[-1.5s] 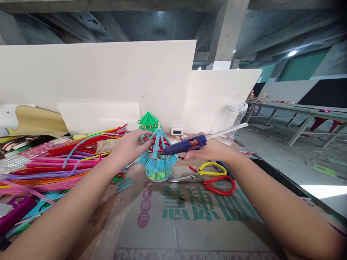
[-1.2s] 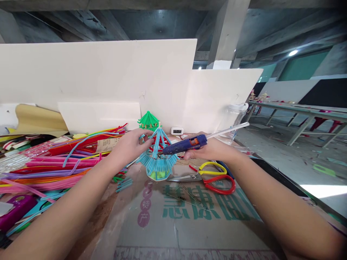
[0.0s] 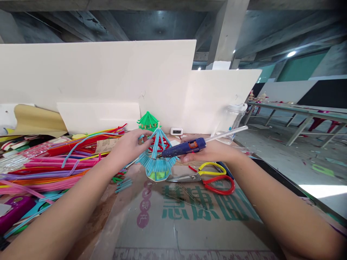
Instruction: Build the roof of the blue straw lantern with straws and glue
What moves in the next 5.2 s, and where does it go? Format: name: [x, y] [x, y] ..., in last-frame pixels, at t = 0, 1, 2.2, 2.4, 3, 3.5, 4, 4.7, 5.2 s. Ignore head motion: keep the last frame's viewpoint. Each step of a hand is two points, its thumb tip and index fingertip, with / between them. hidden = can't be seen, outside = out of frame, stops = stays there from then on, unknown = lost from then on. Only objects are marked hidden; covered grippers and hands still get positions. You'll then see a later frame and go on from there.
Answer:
dark blue hot glue gun: [184, 148] [183, 148] [184, 146] [185, 145] [185, 140] [187, 135] [187, 132] [189, 132] [187, 134]
right hand: [184, 161]/[174, 149] [180, 163]/[175, 152] [179, 161]/[170, 144] [180, 159]/[172, 144] [179, 152]/[184, 146] [180, 145]/[183, 142] [180, 140]/[181, 137] [182, 142]/[184, 140] [183, 144]/[177, 138]

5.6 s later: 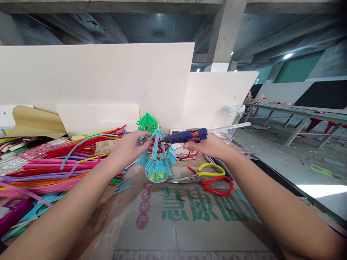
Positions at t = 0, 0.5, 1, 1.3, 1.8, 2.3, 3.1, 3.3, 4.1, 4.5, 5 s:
dark blue hot glue gun: [185, 136] [184, 139] [184, 142] [183, 143] [182, 145] [182, 146] [191, 127] [184, 135] [182, 139] stops
long light blue straw: [130, 165] [130, 164] [130, 165] [130, 165] [130, 164] [130, 164] [130, 164] [129, 164] [149, 164] [163, 178] [170, 177]
left hand: [152, 141]/[154, 136] [153, 141]/[153, 136] [152, 141]/[153, 136] [152, 141]/[153, 136] [152, 141]/[153, 136] [152, 141]/[153, 136] [152, 140]/[153, 136] [151, 140]/[151, 137] [131, 78]/[161, 107] [154, 106]/[169, 117] [152, 126]/[154, 126]
right hand: [181, 145]/[177, 140] [180, 148]/[180, 144] [180, 152]/[174, 143] [181, 154]/[175, 147] [181, 156]/[176, 147] [179, 160]/[172, 146] [188, 131]/[188, 133] [183, 139]/[184, 139] [185, 123]/[181, 132] [153, 155]/[157, 161] [162, 157]/[165, 166]

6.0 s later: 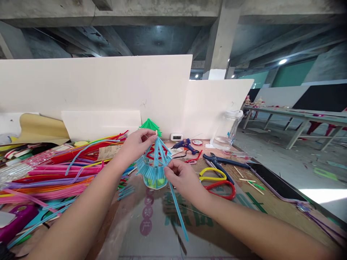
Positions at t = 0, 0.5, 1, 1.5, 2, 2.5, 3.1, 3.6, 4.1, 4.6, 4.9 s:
long light blue straw: [172, 189] [173, 189] [174, 189] [172, 187] [164, 185] [160, 186] [160, 185] [164, 184] [161, 185] [160, 185] [157, 180]
left hand: [158, 136]/[157, 136] [158, 136]/[157, 136] [158, 136]/[157, 136] [158, 136]/[157, 137] [157, 136]/[157, 137] [158, 136]/[157, 137] [159, 137]/[159, 138] [163, 139]/[163, 138] [158, 138]/[160, 136] [152, 140]/[152, 142] [154, 155]/[157, 157]
right hand: [164, 169]/[169, 176] [163, 167]/[168, 174] [163, 165]/[167, 172] [162, 165]/[163, 173] [160, 169]/[163, 179] [160, 170]/[164, 180] [168, 159]/[164, 158] [167, 163]/[165, 162] [176, 147]/[176, 148] [176, 158]/[174, 158] [176, 163]/[172, 159]

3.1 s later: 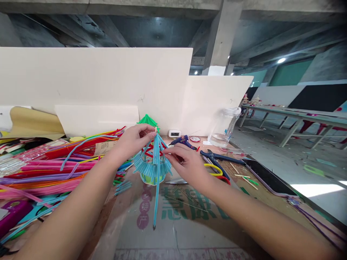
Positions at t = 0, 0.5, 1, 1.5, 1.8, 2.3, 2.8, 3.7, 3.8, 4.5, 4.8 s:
left hand: [157, 133]/[157, 134] [161, 134]/[161, 134] [156, 133]/[158, 132] [150, 135]/[150, 137] [152, 151]/[155, 152] [152, 150]/[151, 153] [139, 130]/[136, 136] [148, 139]/[147, 135] stops
right hand: [166, 155]/[162, 154] [165, 159]/[162, 158] [174, 143]/[174, 144] [174, 154]/[172, 154] [173, 159]/[169, 155] [184, 144]/[181, 143] [188, 163]/[184, 161] [189, 170]/[187, 169] [189, 166]/[186, 166] [190, 164]/[189, 164] [192, 165]/[190, 165]

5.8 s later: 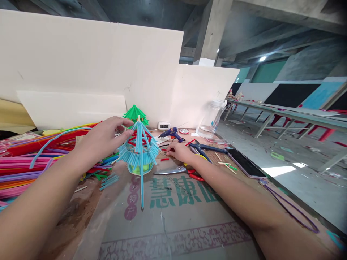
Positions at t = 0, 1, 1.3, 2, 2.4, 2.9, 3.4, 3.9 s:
left hand: [133, 131]/[134, 127] [131, 129]/[131, 123] [130, 128]/[130, 123] [130, 128]/[131, 124] [131, 128]/[132, 125] [131, 130]/[132, 125] [152, 140]/[155, 137] [156, 145]/[161, 143]
right hand: [167, 154]/[167, 154] [174, 156]/[174, 158] [177, 142]/[175, 143] [177, 156]/[175, 160] [165, 147]/[163, 149] [161, 152]/[161, 153] [161, 133]/[158, 130] [156, 132]/[146, 131]

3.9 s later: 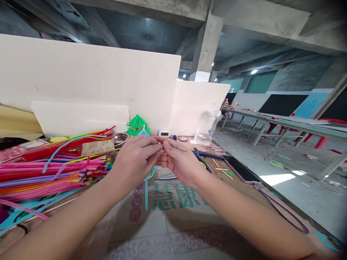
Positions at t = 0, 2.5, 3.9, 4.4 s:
small metal blade: hidden hidden [173, 139] [154, 146]
left hand: [160, 150]/[164, 149] [133, 128]/[131, 128] [141, 135]/[142, 131] [142, 138]/[143, 132]
right hand: [161, 140]/[152, 138] [209, 155]/[205, 155] [176, 143]/[171, 142] [159, 147]/[156, 144]

